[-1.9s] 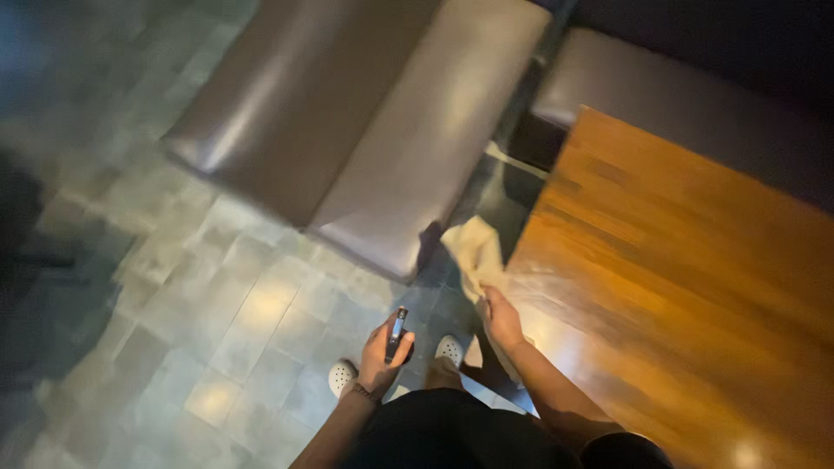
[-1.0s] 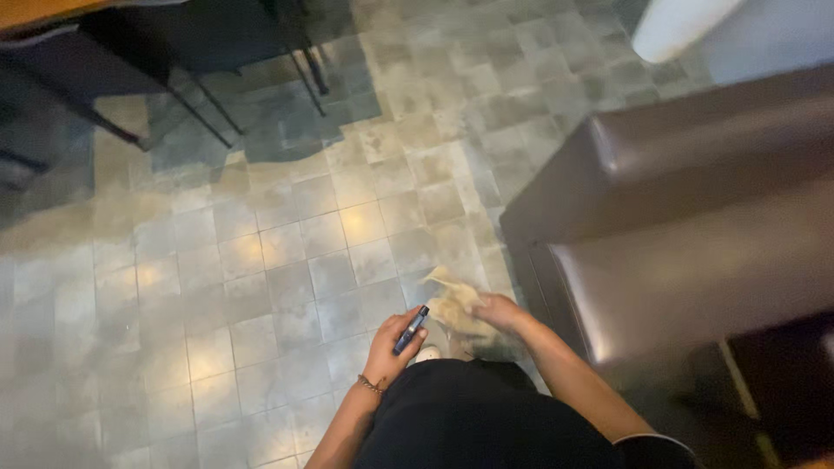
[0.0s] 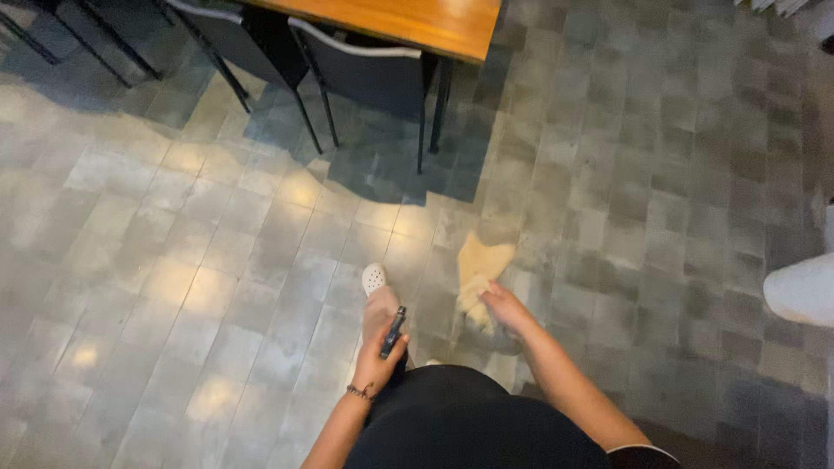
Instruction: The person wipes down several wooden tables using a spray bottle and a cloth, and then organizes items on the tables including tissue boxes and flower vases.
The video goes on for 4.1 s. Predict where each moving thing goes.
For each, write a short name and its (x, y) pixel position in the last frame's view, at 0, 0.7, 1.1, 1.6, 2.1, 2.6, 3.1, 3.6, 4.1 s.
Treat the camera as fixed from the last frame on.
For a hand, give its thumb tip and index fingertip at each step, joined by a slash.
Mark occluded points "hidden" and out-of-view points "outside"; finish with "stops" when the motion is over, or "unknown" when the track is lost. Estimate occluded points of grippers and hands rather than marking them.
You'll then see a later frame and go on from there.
dark spray bottle: (394, 336) (327, 110) (346, 32) outside outside outside stops
beige cloth: (481, 274) outside (453, 2) outside outside stops
left hand: (407, 340)/(396, 322) (338, 102)/(336, 91) (356, 23)/(348, 18) outside outside outside (282, 17)/(282, 15) (185, 76)/(186, 80) (174, 18)/(153, 15)
right hand: (480, 292)/(474, 287) outside outside outside (436, 52)/(432, 29) (437, 57)/(433, 45) outside (251, 34)/(253, 50) (269, 42)/(268, 63)

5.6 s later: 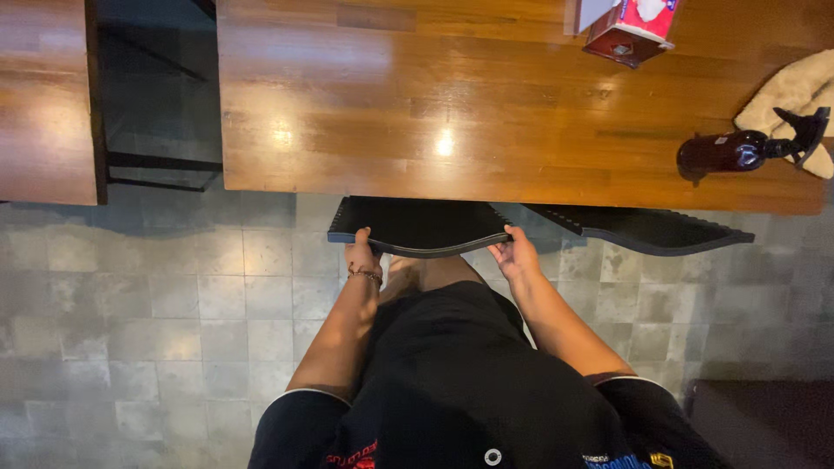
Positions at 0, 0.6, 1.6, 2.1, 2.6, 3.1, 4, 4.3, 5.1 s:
black chair with curved back: (420, 232) (408, 215) stops
black chair with curved back: (652, 231) (652, 231) (652, 231) (673, 239) (653, 233) (658, 232) (664, 220) (664, 220) (740, 205)
left hand: (367, 228)/(359, 222) (352, 200)/(344, 194) (413, 248)/(414, 249) (576, 228)/(562, 227) (565, 212)/(558, 224) (565, 215)/(564, 219) (560, 207)/(556, 204) (558, 210)/(556, 208) (712, 198)/(696, 154)
right hand: (507, 225)/(503, 227) (492, 202)/(490, 203) (529, 271)/(518, 263) (712, 273)/(695, 267) (701, 225)/(685, 230) (692, 224)/(685, 222) (682, 207)/(679, 206) (681, 217)/(677, 212) (801, 144)/(794, 146)

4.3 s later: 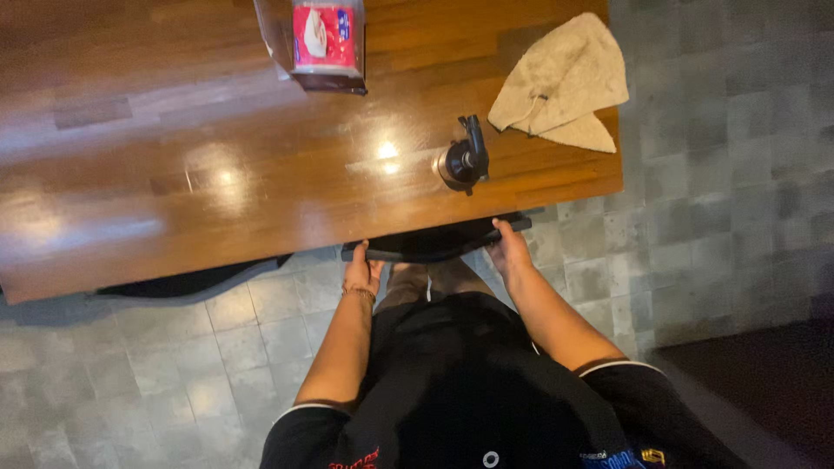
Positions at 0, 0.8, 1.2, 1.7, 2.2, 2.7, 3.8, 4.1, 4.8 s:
dark spray bottle: (463, 160) (463, 160) (472, 156) (361, 184) (401, 166) (413, 139) (413, 121) (414, 125) (393, 164)
beige cloth: (564, 85) (564, 83) (558, 79) (473, 167) (456, 74) (608, 26) outside outside (571, 24)
left hand: (364, 242)/(368, 239) (450, 218)/(428, 176) (489, 166)/(472, 137) (370, 184)/(360, 179) (417, 169)/(408, 160) (427, 140)/(420, 127) (434, 123)/(422, 121) (437, 127)/(426, 121) (413, 160)/(405, 154)
right hand: (496, 220)/(497, 214) (575, 127)/(578, 127) (528, 86)/(571, 60) (481, 191)/(461, 174) (442, 110)/(425, 83) (582, 47)/(585, 25) outside outside (555, 85)/(554, 57)

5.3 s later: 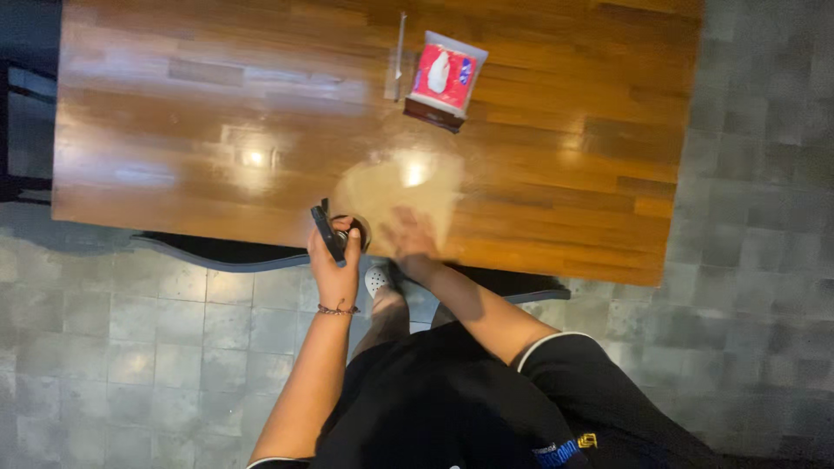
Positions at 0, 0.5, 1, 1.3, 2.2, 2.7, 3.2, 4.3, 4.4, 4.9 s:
dark spray bottle: (339, 234) (293, 241) (266, 182) (269, 177) stops
beige cloth: (401, 202) (578, 246) (385, 212) (396, 201) (396, 201) (396, 201) (396, 201) (561, 209) (621, 221) (368, 215)
red tissue box in clear holder: (444, 81) (444, 81) (444, 81) (443, 80) (468, 91) (497, 96) (501, 97) stops
clear acrylic table number stand: (397, 59) (397, 59) (397, 59) (397, 59) (397, 59) (431, 65) (471, 79) (469, 85) stops
left hand: (355, 232)/(345, 230) (301, 232)/(297, 230) (270, 171)/(253, 160) (274, 169)/(255, 158) (401, 121)/(370, 92) (431, 88)/(423, 72) (476, 102)/(465, 85) (346, 229)/(331, 214) (328, 228)/(306, 217) (300, 184)/(244, 157)
right hand: (402, 238)/(387, 222) (565, 242)/(583, 221) (397, 241)/(388, 219) (465, 113)/(477, 104) (493, 102)/(488, 97) (520, 106)/(516, 100) (519, 101)/(520, 94) (542, 226)/(551, 201) (600, 221)/(626, 203) (364, 258)/(348, 228)

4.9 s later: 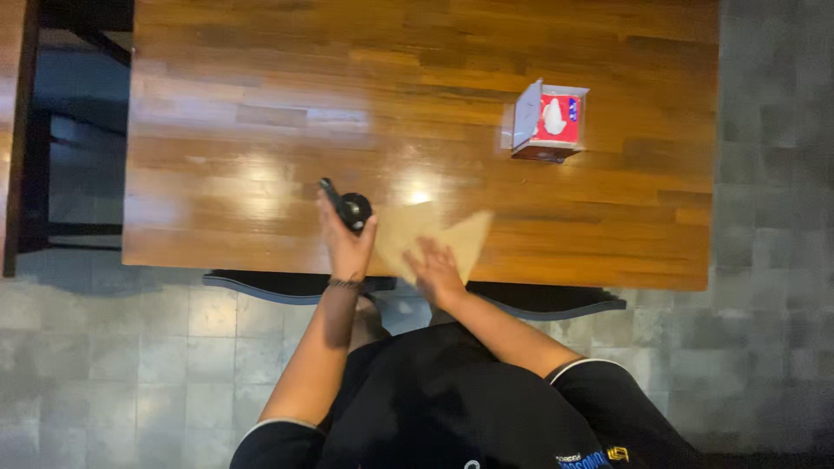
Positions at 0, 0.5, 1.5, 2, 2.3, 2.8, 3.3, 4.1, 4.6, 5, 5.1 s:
dark spray bottle: (349, 210) (294, 239) (265, 203) (281, 157) (291, 144) (303, 155) (301, 150) (189, 236) (76, 262) (33, 275) (35, 271)
beige cloth: (427, 241) (530, 249) (375, 224) (446, 99) (345, 111) outside (260, 70) (298, 159) (269, 147) (263, 211) (352, 208)
left hand: (374, 217)/(322, 195) (310, 244)/(298, 231) (280, 208)/(268, 196) (296, 156)/(289, 151) (307, 149)/(299, 139) (318, 162)/(307, 152) (316, 157)/(305, 147) (201, 230)/(194, 227) (85, 255)/(85, 251) (44, 268)/(44, 268) (46, 265)/(46, 265)
right hand: (424, 283)/(408, 254) (515, 241)/(535, 233) (371, 252)/(371, 233) (422, 121)/(429, 95) (366, 136)/(352, 125) outside (296, 76)/(286, 58) (338, 180)/(312, 172) (261, 171)/(276, 159) (294, 240)/(280, 226) (362, 220)/(357, 217)

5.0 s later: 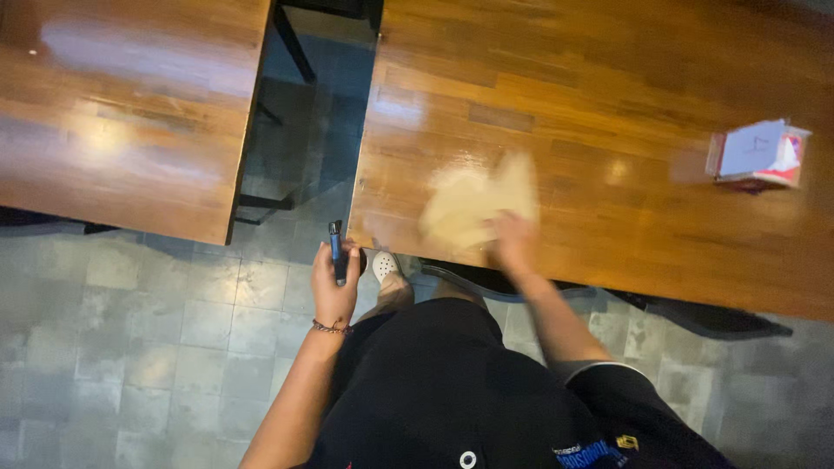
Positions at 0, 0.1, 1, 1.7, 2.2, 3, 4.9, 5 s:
dark spray bottle: (343, 255) (346, 252) (429, 248) (502, 214) (468, 171) (442, 188) (444, 163) (442, 163)
beige cloth: (480, 208) (574, 217) (654, 265) (666, 248) (656, 122) (680, 69) outside outside
left hand: (356, 250)/(350, 250) (359, 247)/(354, 247) (441, 231)/(431, 199) (522, 200)/(514, 190) (478, 174)/(460, 146) (443, 199)/(437, 169) (452, 177)/(445, 147) (450, 175)/(444, 147)
right hand: (501, 240)/(491, 225) (579, 228)/(570, 225) (629, 264)/(642, 255) (637, 264)/(657, 248) (633, 143)/(659, 117) (646, 73)/(666, 56) outside (426, 39)/(416, 21)

